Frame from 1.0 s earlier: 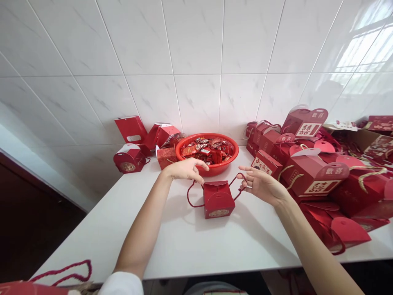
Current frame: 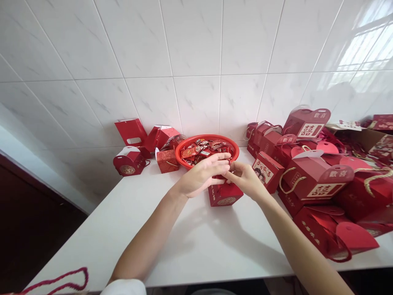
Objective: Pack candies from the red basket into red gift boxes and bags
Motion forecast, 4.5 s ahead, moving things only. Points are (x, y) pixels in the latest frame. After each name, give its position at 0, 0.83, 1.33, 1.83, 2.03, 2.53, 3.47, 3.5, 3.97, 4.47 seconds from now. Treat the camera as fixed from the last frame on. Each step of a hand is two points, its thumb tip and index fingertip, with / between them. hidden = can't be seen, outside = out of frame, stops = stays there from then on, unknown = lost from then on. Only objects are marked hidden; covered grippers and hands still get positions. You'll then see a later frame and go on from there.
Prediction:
red gift box with cord handles: (225, 193) (293, 151) (325, 131) (321, 133) (321, 134) (309, 132) stops
red gift box with cord handles: (130, 162) (130, 162) (130, 162) (130, 162) (130, 162) (130, 162) (134, 162) (134, 162) (177, 168) (217, 192)
left hand: (230, 165)/(232, 156) (227, 166)/(227, 159) (222, 162)/(220, 159) (213, 160)/(214, 158) (208, 157)/(207, 155) (169, 144)/(168, 139) (118, 161)/(115, 158) (116, 162)/(113, 158) (163, 142)/(171, 141) (208, 170)/(216, 175)

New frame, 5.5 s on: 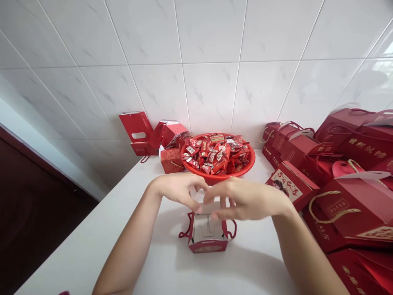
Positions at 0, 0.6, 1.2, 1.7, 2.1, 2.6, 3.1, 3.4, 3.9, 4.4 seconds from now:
red gift box with cord handles: (208, 231) (221, 214) (227, 211) (230, 207) stops
red candy packet with gold print: hidden hidden hidden hidden hidden (225, 149) (233, 145) (231, 147) (228, 152) (231, 151)
right hand: (215, 216)/(208, 209) (239, 194)/(226, 192) (243, 194)/(239, 185) (233, 164)/(226, 155) (219, 164)/(215, 159) (229, 142)/(234, 146) (234, 140)/(241, 143) (229, 149)/(233, 145) (228, 154)/(227, 147) (233, 150)/(236, 150)

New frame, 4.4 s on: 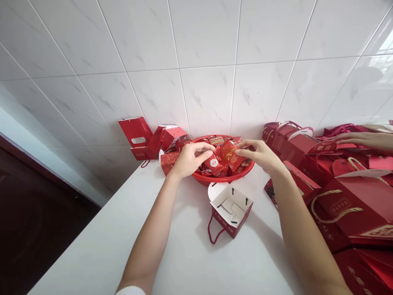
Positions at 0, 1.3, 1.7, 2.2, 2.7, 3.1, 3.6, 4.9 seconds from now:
red gift box with cord handles: (231, 211) (231, 211) (231, 211) (231, 214) (231, 217) (233, 217) (236, 225) (243, 223)
red candy packet with gold print: (230, 154) (232, 209) (232, 209) (232, 209) hidden hidden hidden hidden
left hand: (214, 153)/(216, 153) (218, 174)/(222, 170) (211, 175)/(213, 172) (218, 204)/(213, 199) unknown
right hand: (233, 153)/(235, 152) (231, 187)/(223, 186) (238, 185)/(237, 182) (247, 206)/(245, 187) (241, 219)/(235, 200) (242, 212)/(240, 197) (240, 219)/(239, 202) (248, 209)/(251, 212)

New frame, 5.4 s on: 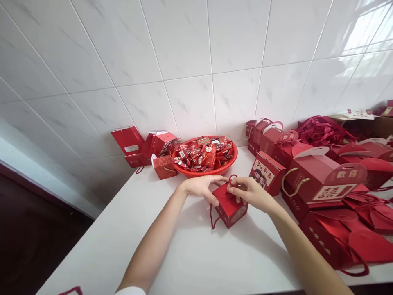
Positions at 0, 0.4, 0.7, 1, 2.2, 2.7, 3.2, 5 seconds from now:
red gift box with cord handles: (230, 205) (236, 206) (239, 210) (253, 216) (298, 139) (299, 143) stops
left hand: (221, 210)/(232, 183) (231, 174)/(233, 162) (243, 183)/(243, 162) (233, 178)/(234, 156) (243, 203)/(245, 205) (241, 205)/(245, 206) (234, 207)/(241, 203) unknown
right hand: (226, 189)/(231, 193) (227, 186)/(232, 186) (226, 188)/(232, 186) (245, 166)/(251, 173) (288, 118)/(294, 120) (289, 126)/(298, 127) (256, 96)/(266, 96) (208, 230)/(204, 232)

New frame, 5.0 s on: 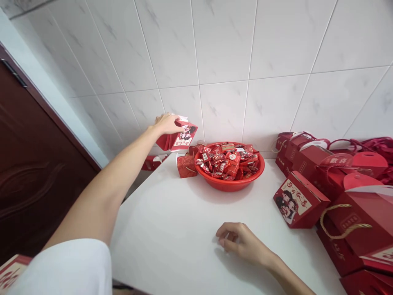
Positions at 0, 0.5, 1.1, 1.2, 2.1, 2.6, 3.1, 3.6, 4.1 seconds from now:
red gift bag with wedding couple print: hidden (158, 150) (162, 169) (156, 176) (191, 186) (216, 214) (232, 212) (226, 211) (218, 210)
red gift bag with window: hidden (142, 157) (137, 183) (129, 194) (163, 204) (174, 186) (181, 179) stops
right hand: (222, 243)/(217, 243) (221, 246)/(217, 246) (220, 247)/(216, 247) (221, 247)/(217, 247) (198, 208)/(203, 203) (216, 193)/(227, 197) (233, 191)/(245, 196) (228, 195)/(232, 203) (226, 196)/(218, 191)

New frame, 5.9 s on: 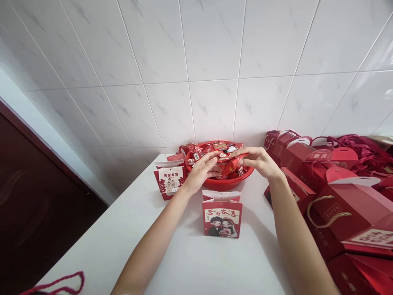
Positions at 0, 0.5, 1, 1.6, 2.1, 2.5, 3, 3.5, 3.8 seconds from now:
red and yellow snack packet: (235, 161) (238, 156) (235, 152) (251, 147) (249, 149) (246, 151) (242, 154) (233, 167) (228, 181)
small red candy packet: hidden hidden hidden hidden hidden hidden (201, 176) (191, 178) (194, 196)
left hand: (219, 159)/(222, 154) (218, 164)/(214, 152) (215, 161)/(214, 158) (205, 178)/(213, 178) (215, 171)/(212, 172) (216, 175)/(213, 170) (214, 169)/(212, 172) (208, 168)/(210, 169) (214, 189)/(217, 189)
right hand: (237, 161)/(233, 156) (239, 152)/(235, 149) (235, 147)/(232, 146) (248, 142)/(245, 143) (245, 143)/(242, 145) (241, 146)/(239, 147) (238, 149)/(235, 152) (225, 171)/(224, 160) (226, 195)/(218, 181)

